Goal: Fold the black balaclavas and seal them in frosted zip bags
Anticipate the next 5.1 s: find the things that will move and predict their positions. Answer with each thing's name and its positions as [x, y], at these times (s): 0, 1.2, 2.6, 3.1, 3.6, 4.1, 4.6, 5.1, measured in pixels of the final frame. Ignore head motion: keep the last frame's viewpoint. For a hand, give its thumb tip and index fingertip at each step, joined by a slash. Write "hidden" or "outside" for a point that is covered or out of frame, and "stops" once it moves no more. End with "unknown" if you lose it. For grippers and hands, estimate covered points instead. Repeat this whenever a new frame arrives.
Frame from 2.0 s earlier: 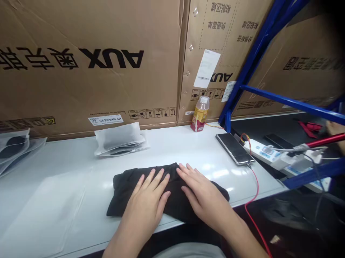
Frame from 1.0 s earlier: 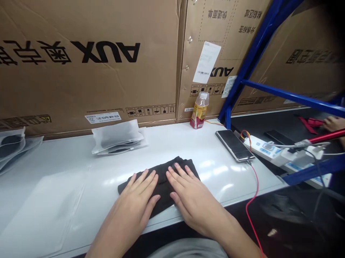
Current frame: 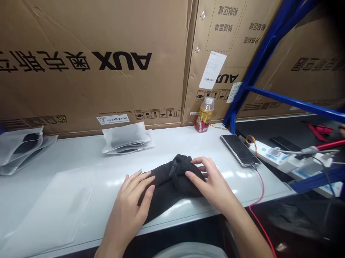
black balaclava with white logo: [168, 186] [165, 192] [166, 201] [173, 192] [168, 208] [185, 192] [167, 204] [169, 191]
frosted zip bag: [57, 206] [57, 206] [90, 197] [133, 217] [126, 211] [147, 217] [146, 205] [143, 197]
left hand: [152, 190]/[156, 180] [159, 184]/[163, 162] [100, 205]/[101, 202] [131, 205]/[126, 212] [131, 190]/[129, 203] [151, 193]/[151, 201] [154, 193]/[152, 205] [159, 188]/[158, 199]
right hand: [191, 171]/[190, 166] [165, 176]/[157, 162] [174, 190]/[166, 172] [148, 214]/[146, 208] [160, 244]/[155, 199] [188, 204]/[185, 174] [165, 227]/[152, 194] [162, 216]/[151, 207]

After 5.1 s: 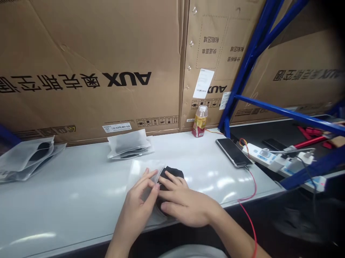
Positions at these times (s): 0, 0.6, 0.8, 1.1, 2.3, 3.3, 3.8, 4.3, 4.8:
black balaclava with white logo: [168, 189] [167, 195] [160, 207] [157, 200] [160, 185] [162, 180] [162, 183] [162, 184] [161, 186]
frosted zip bag: [146, 186] [146, 194] [145, 195] [147, 180] [159, 185] [161, 180] [162, 183] [162, 183] [161, 186]
left hand: [159, 186]/[158, 196] [155, 191]/[156, 173] [159, 192]/[163, 172] [158, 208]/[157, 179] [150, 198]/[149, 192] [149, 203]/[154, 199] [155, 188]/[158, 191] [158, 180]/[164, 167] [151, 183]/[158, 169]
right hand: [162, 210]/[153, 203] [168, 207]/[156, 197] [155, 220]/[152, 215] [168, 198]/[157, 183] [189, 192]/[175, 185] [188, 183]/[179, 182] [186, 191]/[185, 195] [163, 200]/[163, 203] [167, 204]/[164, 206]

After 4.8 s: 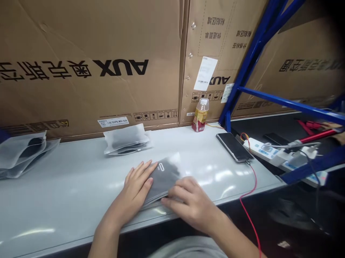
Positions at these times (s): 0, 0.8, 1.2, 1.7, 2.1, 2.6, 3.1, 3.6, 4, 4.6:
black balaclava with white logo: [160, 183] [163, 185] [166, 187] [163, 211] [143, 170] [126, 133] stops
frosted zip bag: [160, 183] [163, 185] [166, 187] [163, 211] [144, 169] [126, 133] stops
left hand: [150, 179]/[157, 165] [159, 176]/[163, 161] [161, 181]/[164, 164] [161, 232]/[169, 204] unknown
right hand: [167, 201]/[163, 203] [161, 172]/[159, 158] [163, 176]/[163, 162] [182, 176]/[178, 162] [181, 177]/[177, 164] [181, 178]/[176, 165] [175, 190]/[171, 168] [174, 192]/[167, 172] stops

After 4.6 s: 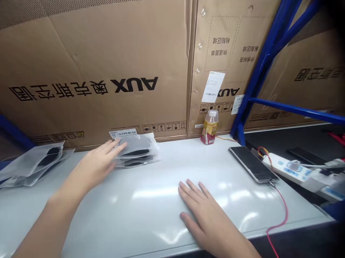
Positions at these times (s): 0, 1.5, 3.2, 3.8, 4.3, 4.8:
black balaclava with white logo: [134, 146] [157, 211] [186, 189] [181, 192] [184, 208] [183, 200]
frosted zip bag: [134, 145] [156, 210] [97, 205] [87, 206] stops
left hand: [117, 159]/[126, 147] [167, 245]/[168, 254] [148, 228]/[150, 196] [151, 218]/[158, 213] [159, 213]/[164, 211] [179, 208]/[173, 172]
right hand: [184, 215]/[176, 189] [196, 174]/[193, 182] [184, 202]/[176, 190] [206, 191]/[202, 170] [217, 199]/[208, 193] [199, 196]/[193, 175]

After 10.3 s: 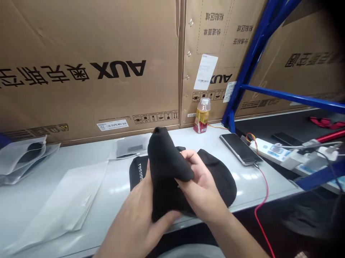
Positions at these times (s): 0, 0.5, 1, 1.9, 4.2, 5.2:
black balaclava with white logo: [166, 172] [178, 184] [193, 184] [178, 192] [185, 180] [185, 180]
frosted zip bag containing a black balaclava: [131, 147] [131, 147] [131, 147] [131, 147] hidden [140, 212]
left hand: [166, 205]/[158, 164] [147, 181]/[157, 185] unknown
right hand: [178, 168]/[182, 161] [203, 178]/[201, 153] [220, 170]/[216, 147] [211, 178]/[205, 168] [189, 179]/[182, 180] [161, 196]/[166, 202]

